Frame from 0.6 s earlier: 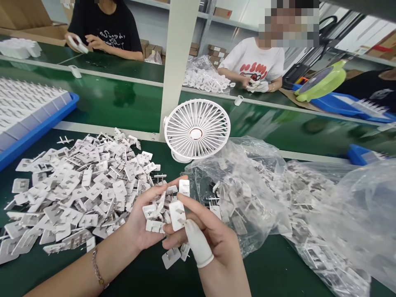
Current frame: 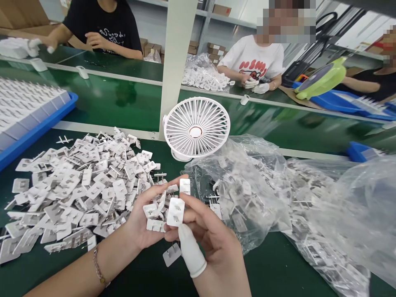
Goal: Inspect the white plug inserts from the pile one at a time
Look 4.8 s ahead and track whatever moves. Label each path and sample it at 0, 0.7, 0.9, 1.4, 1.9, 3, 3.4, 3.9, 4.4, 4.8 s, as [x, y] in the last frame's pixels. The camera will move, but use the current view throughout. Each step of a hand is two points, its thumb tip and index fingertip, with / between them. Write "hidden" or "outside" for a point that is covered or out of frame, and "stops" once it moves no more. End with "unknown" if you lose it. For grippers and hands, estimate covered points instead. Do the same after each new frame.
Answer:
white plug insert: hidden [206, 238] [206, 238] [200, 232] [189, 240] stops
white plug insert: [185, 186] [177, 179] [178, 179] [179, 182] [184, 188] [191, 197] stops
handful of white plug inserts: [158, 210] [156, 202] [157, 202] [158, 205] [160, 210] [163, 219] stops
left hand: [169, 183]/[185, 175] [163, 177]/[179, 168] [163, 178]/[178, 168] [164, 180]/[181, 170] [167, 184]/[187, 177] [174, 190]/[192, 187] [174, 191]/[194, 187] [174, 190]/[196, 189] [172, 189]/[193, 193] [173, 190]/[195, 194]
right hand: [175, 224]/[175, 194] [217, 236]/[208, 222] [215, 247]/[203, 232] [207, 237]/[201, 234] [206, 216]/[203, 192] [193, 200]/[197, 189] [199, 201]/[198, 192] [197, 201]/[199, 200] [200, 200]/[200, 195] [201, 206]/[196, 188]

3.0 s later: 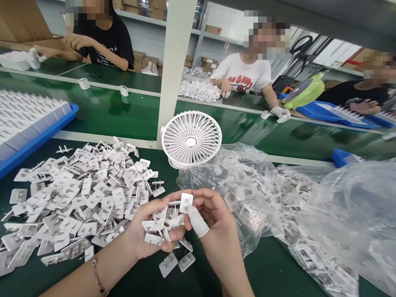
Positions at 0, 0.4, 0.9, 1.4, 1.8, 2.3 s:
white plug insert: [186, 203] [187, 203] [188, 204] [187, 203] [188, 203] [201, 207]
handful of white plug inserts: [161, 225] [162, 225] [162, 226] [160, 225] [160, 226] [159, 213]
left hand: [171, 197]/[187, 193] [171, 198]/[190, 193] [171, 197]/[192, 195] [169, 196]/[189, 199] [170, 197]/[190, 200] [166, 188]/[185, 190]
right hand: [188, 206]/[192, 196] [194, 207]/[193, 198] [192, 207]/[194, 206] [195, 205]/[195, 201] [196, 211]/[191, 194] [202, 213]/[197, 202]

